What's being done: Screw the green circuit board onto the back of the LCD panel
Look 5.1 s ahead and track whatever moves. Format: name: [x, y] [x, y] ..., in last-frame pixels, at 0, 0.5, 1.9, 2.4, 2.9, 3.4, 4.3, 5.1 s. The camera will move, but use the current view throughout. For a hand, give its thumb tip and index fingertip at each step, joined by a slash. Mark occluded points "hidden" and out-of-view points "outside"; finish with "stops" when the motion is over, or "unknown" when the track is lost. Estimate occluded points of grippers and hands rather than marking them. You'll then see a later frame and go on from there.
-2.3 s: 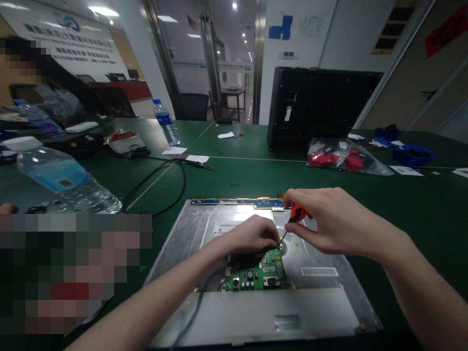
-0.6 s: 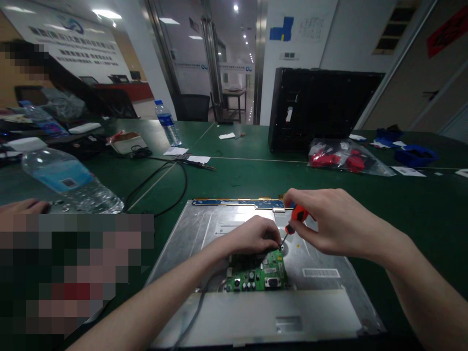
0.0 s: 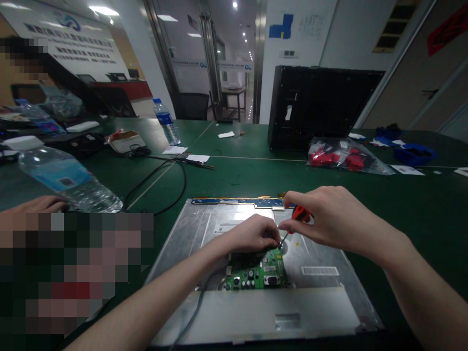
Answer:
right hand: [287, 222]/[288, 211] [291, 222]/[288, 213] [291, 224]/[286, 214] [292, 219]/[292, 212] [294, 223]/[287, 211] [289, 219]/[291, 209] [297, 226]/[288, 215] [289, 217]/[287, 205]

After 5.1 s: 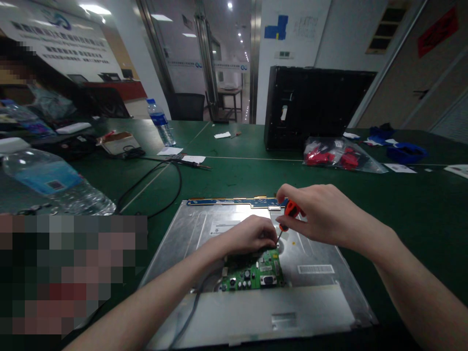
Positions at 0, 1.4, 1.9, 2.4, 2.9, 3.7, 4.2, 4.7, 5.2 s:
orange and black screwdriver: [287, 215] [324, 218] [327, 220] [324, 225] [323, 226] [324, 229] [321, 234] [330, 231] [335, 249]
left hand: [272, 247]/[275, 247] [234, 231]/[237, 234] [274, 296]/[289, 290] [272, 293]/[285, 286] [281, 288]/[285, 286] [282, 274]/[285, 282] [287, 279]/[281, 279] [281, 287]/[286, 288] [282, 287]/[285, 288]
right hand: [284, 217]/[282, 205] [320, 215]/[323, 206] [334, 210]/[336, 208] [329, 217]/[334, 215] [332, 217]/[335, 213] [332, 221]/[335, 216] [329, 224]/[333, 219] [342, 220]/[346, 209] [342, 230]/[344, 231]

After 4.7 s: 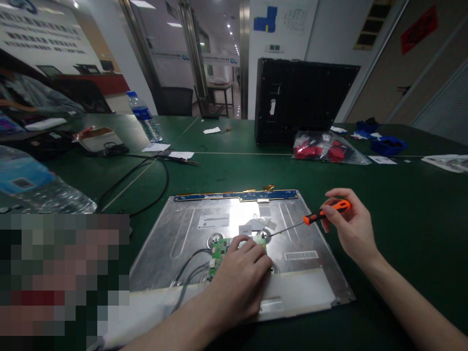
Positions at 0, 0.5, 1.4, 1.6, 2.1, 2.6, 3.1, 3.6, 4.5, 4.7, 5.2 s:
orange and black screwdriver: [312, 218] [315, 234] [283, 242] [280, 241] [283, 242] [282, 243] [284, 248] [285, 248] [285, 247] [286, 250] [286, 253]
right hand: [322, 207]/[327, 197] [321, 216]/[324, 217] [269, 257]/[274, 244] [266, 257]/[271, 244] [279, 259]/[273, 238] [279, 255]/[270, 235] [283, 263]/[280, 248] [289, 263]/[279, 251] [288, 257]/[276, 247] [278, 258]/[286, 251] [279, 260]/[280, 250]

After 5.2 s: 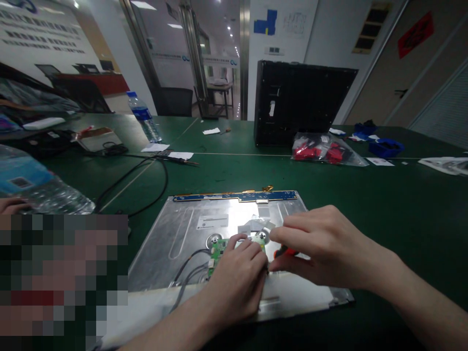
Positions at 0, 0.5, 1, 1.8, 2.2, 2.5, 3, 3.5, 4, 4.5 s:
right hand: [277, 260]/[278, 250] [280, 266]/[275, 254] [285, 268]/[282, 259] [277, 278]/[290, 259] [278, 260]/[284, 251] [294, 257]/[281, 251] [285, 251]/[277, 245] [284, 252]/[280, 244] [281, 254]/[284, 245] [279, 262]/[286, 252]

